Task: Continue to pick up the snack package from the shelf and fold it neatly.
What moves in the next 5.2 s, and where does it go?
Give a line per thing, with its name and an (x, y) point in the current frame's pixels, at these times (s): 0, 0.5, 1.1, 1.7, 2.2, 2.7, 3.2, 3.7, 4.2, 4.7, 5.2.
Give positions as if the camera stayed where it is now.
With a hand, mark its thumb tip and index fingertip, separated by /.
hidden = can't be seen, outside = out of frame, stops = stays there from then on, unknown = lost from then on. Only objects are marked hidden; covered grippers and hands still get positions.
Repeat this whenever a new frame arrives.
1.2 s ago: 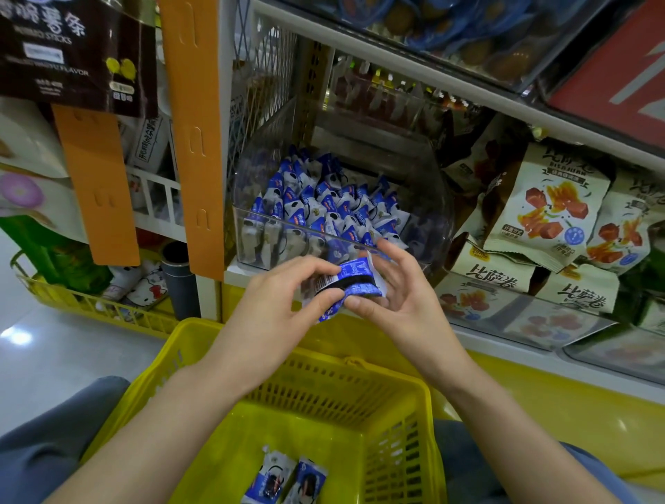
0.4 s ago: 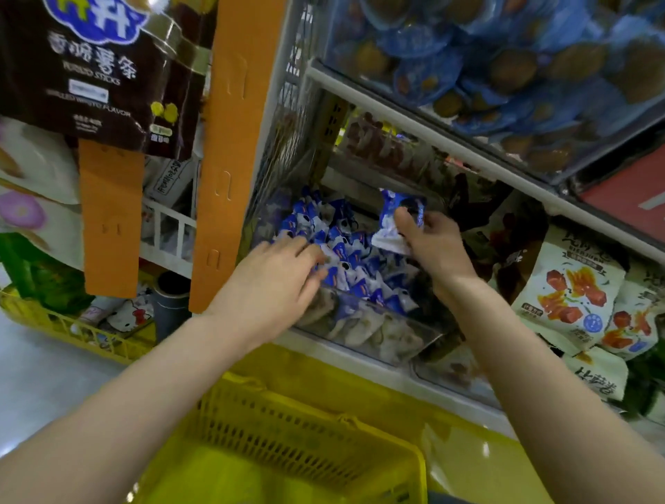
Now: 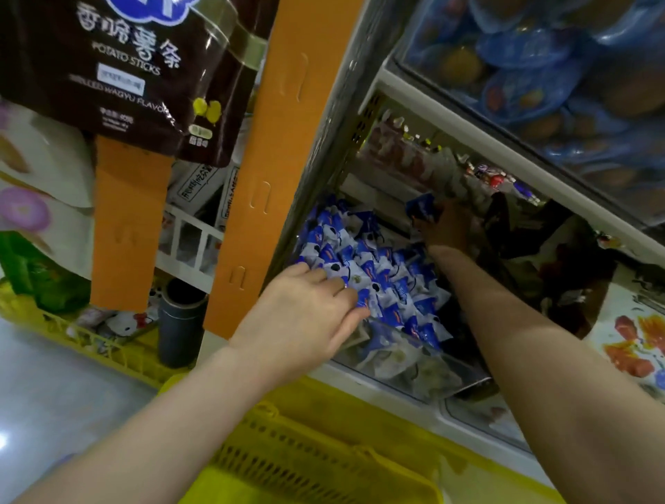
blue and white cookie packet: hidden hidden (417, 226) (378, 301) (416, 317) (415, 344) (398, 341) (387, 307) (381, 323) (425, 326) (461, 254)
left hand: (368, 306)/(340, 318) (369, 304)/(343, 313) (370, 305)/(344, 317) (365, 287)/(369, 267) (389, 304)/(402, 304) (430, 351)/(416, 314) (377, 320)/(409, 312) (376, 306)/(363, 291) (376, 303)/(396, 297) (416, 327)/(403, 281) (403, 303)/(394, 268)
right hand: (417, 218)/(432, 208) (412, 228)/(407, 235) (430, 209)/(426, 210) (405, 276)/(407, 271) (439, 287)/(436, 277) (449, 310)/(378, 319) (415, 326)/(369, 338) (405, 338)/(399, 312) (407, 364)/(397, 322) (418, 332)/(423, 304) (456, 255)/(453, 262)

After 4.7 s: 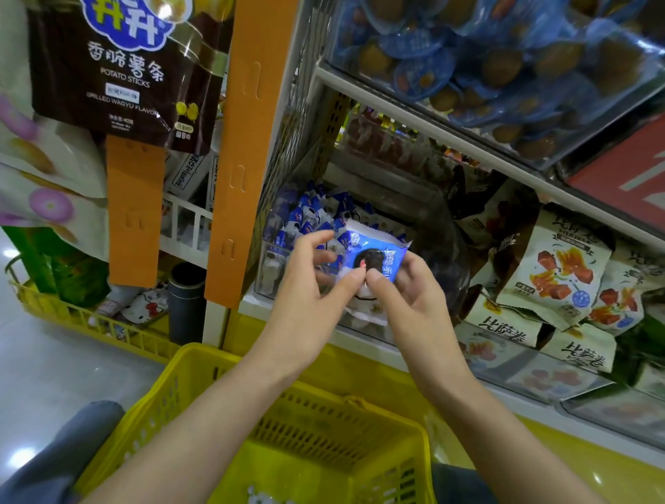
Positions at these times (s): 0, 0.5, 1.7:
blue and white cookie packet: (369, 263) (408, 213) hidden
left hand: (361, 262)/(348, 229) (354, 250)/(350, 226) (327, 262)/(318, 273)
right hand: (365, 269)/(368, 247) (402, 214)/(405, 221) (379, 199)/(373, 211)

